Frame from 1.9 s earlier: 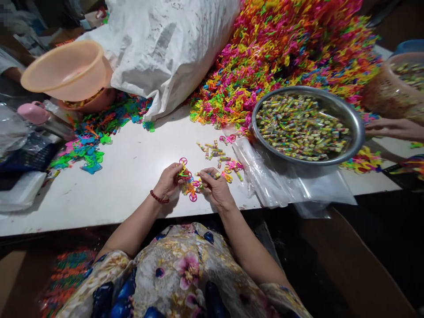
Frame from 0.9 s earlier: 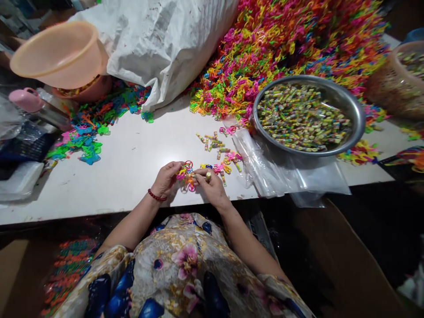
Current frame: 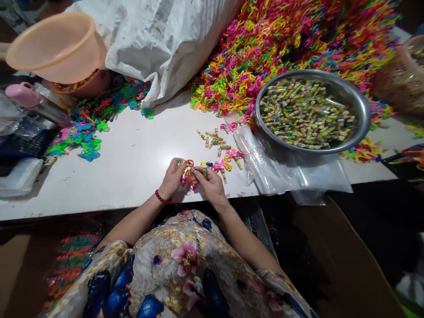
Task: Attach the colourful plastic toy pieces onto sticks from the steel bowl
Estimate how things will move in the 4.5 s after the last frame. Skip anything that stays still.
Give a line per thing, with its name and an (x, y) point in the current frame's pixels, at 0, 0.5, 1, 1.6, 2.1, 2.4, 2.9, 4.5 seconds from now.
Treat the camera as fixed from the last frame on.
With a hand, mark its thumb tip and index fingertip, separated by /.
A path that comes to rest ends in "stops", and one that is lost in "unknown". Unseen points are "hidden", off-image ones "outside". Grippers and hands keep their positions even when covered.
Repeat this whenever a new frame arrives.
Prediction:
bunch of candy sticks: (205, 173) (200, 175) (222, 170) (223, 145) (223, 128) (222, 142) (181, 164) (174, 167)
yellow and pink toy bicycle: (187, 171) (187, 174) (203, 170) hidden hidden hidden hidden hidden
large white woven sack: (170, 31) (170, 31) (170, 31) (170, 31) (170, 31) (170, 31) outside outside
left hand: (186, 160)/(186, 164) (187, 161)/(186, 167) (193, 157)/(191, 155) (219, 155)/(216, 157) (217, 108)/(220, 96) (225, 104)/(221, 90) (169, 97)/(157, 83) (143, 112)/(142, 113)
right hand: (194, 171)/(192, 169) (191, 176)/(189, 179) (220, 169)/(215, 162) (222, 141)/(219, 137) (225, 134)/(224, 128) (217, 141)/(217, 139) (182, 167)/(178, 160) (182, 169)/(174, 160)

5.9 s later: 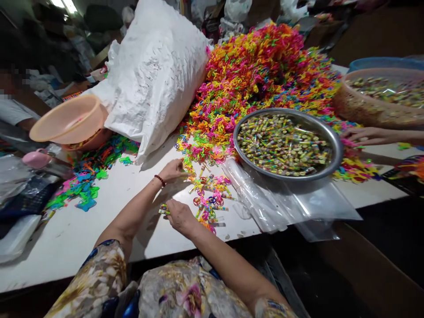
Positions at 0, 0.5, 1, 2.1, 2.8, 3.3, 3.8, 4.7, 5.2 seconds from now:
bunch of candy sticks: (164, 210) hidden hidden (168, 210) (179, 209) (173, 221) (173, 233) (172, 241) (174, 243)
handful of colourful plastic toys: (192, 163) (223, 124) (209, 139) (172, 165) stops
green toy bicycle with red wheel: hidden hidden hidden hidden (164, 204) (155, 213) (154, 231) (162, 239) (165, 240)
left hand: (189, 171)/(182, 168) (233, 133)/(238, 121) (215, 141)/(219, 127) (165, 177)/(163, 177) (159, 204)/(155, 204) (155, 216)/(152, 215) (147, 237)/(153, 232) (153, 232)/(158, 236) (156, 232)/(160, 238)

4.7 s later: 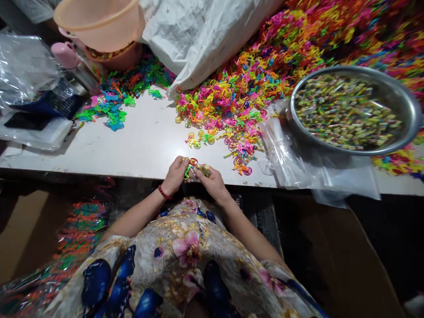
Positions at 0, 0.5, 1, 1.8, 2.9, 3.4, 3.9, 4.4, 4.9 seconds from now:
bunch of candy sticks: (204, 170) (205, 172) (212, 173) (218, 163) (216, 165) (211, 170) (216, 167) (208, 173) (220, 167)
green toy bicycle with red wheel: (189, 169) (192, 171) (200, 167) (218, 150) stops
yellow toy bicycle: (193, 140) (193, 140) (193, 140) (190, 140) (197, 162) (196, 164) (199, 163) (201, 164) (215, 154)
left hand: (191, 157)/(189, 164) (193, 158)/(190, 167) (198, 152)/(195, 161) (196, 140)/(192, 142) (196, 152)/(194, 158) (197, 151)/(194, 159) (200, 151)/(196, 159) (205, 151)/(199, 159) (202, 143)/(202, 147)
right hand: (194, 169)/(194, 172) (194, 173)/(195, 177) (203, 170)/(202, 176) (206, 163)/(208, 161) (204, 161)/(203, 162) (201, 166)/(199, 163) (203, 164)/(202, 161) (208, 174)/(199, 164) (223, 166)/(215, 154)

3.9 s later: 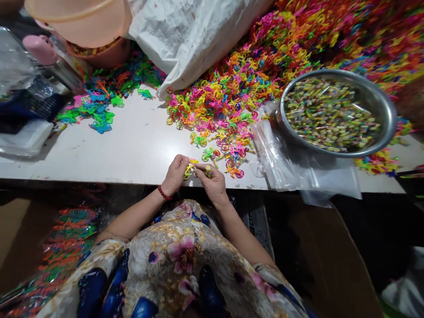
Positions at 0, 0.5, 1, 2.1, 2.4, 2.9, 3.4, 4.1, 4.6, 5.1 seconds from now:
bunch of candy sticks: (207, 171) (199, 178) (211, 171) (215, 168) (212, 170) (205, 173) (205, 174) (202, 179) hidden hidden
yellow toy bicycle: (190, 169) (192, 169) (206, 158) hidden hidden hidden hidden hidden hidden hidden
green toy bicycle with yellow wheel: (198, 140) (198, 140) (198, 140) (183, 159) (185, 164) (187, 167) (189, 170) (187, 170) (199, 163) (197, 159)
orange and yellow toy bicycle: hidden hidden hidden (201, 137) (201, 137) (201, 137) (201, 137) (201, 137) (201, 137) (191, 136)
left hand: (191, 156)/(187, 163) (196, 155)/(190, 164) (193, 147)/(193, 150) (185, 162)/(184, 157) (183, 157)/(186, 159) (188, 155)/(184, 161) (189, 158)/(185, 163) (190, 157)/(185, 163) (197, 141)/(194, 145) (198, 141)/(190, 137)
right hand: (194, 169)/(193, 165) (200, 178)/(190, 168) (214, 170)/(206, 157) (203, 163)/(202, 164) (199, 165)/(197, 163) (195, 167)/(193, 164) (194, 168)/(191, 167) (191, 173)/(186, 169) (204, 167)/(203, 158) (211, 164)/(208, 164)

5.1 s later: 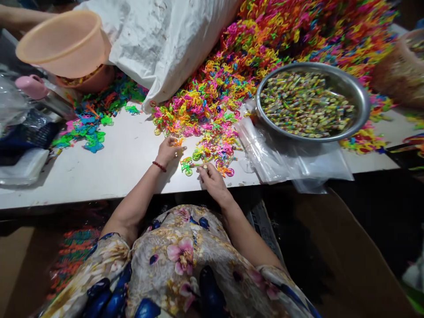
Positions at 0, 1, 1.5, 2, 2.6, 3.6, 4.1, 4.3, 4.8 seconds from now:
orange and yellow toy bicycle: (177, 144) (176, 173) (178, 171) (197, 155) hidden hidden hidden hidden hidden
orange toy bicycle: hidden hidden hidden hidden (154, 135) (171, 165) (179, 171) stops
left hand: (184, 148)/(177, 144) (174, 161)/(173, 168) (178, 162)/(174, 169) (177, 139)/(179, 131) (153, 131)/(152, 132) (172, 160)/(166, 162) (178, 158)/(177, 166) (179, 159)/(178, 166) (176, 163)/(178, 168)
right hand: (198, 168)/(196, 167) (180, 174)/(179, 172) (177, 178)/(175, 176) (210, 141)/(204, 138) (193, 131)/(190, 130) (180, 176)/(177, 171) (183, 173)/(182, 175) stops

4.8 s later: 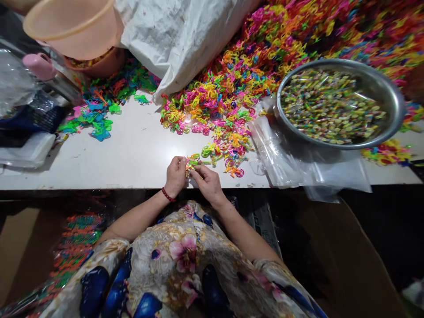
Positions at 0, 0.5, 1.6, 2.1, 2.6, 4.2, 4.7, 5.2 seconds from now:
orange toy bicycle: (188, 169) (191, 168) (208, 167) (208, 167) (208, 167) hidden hidden hidden
clear plastic bags: (305, 166) (305, 166) (305, 166) (305, 166) (305, 166) (304, 161) (295, 163) (308, 165)
left hand: (185, 158)/(186, 163) (189, 156)/(189, 162) (165, 130)/(162, 126) (160, 132)/(154, 130) (159, 130)/(149, 126) unknown
right hand: (192, 170)/(190, 171) (193, 170)/(190, 170) (229, 133)/(227, 132) (186, 130)/(185, 126) (193, 111)/(192, 109) (314, 186)/(315, 175) (308, 173)/(301, 158) unknown

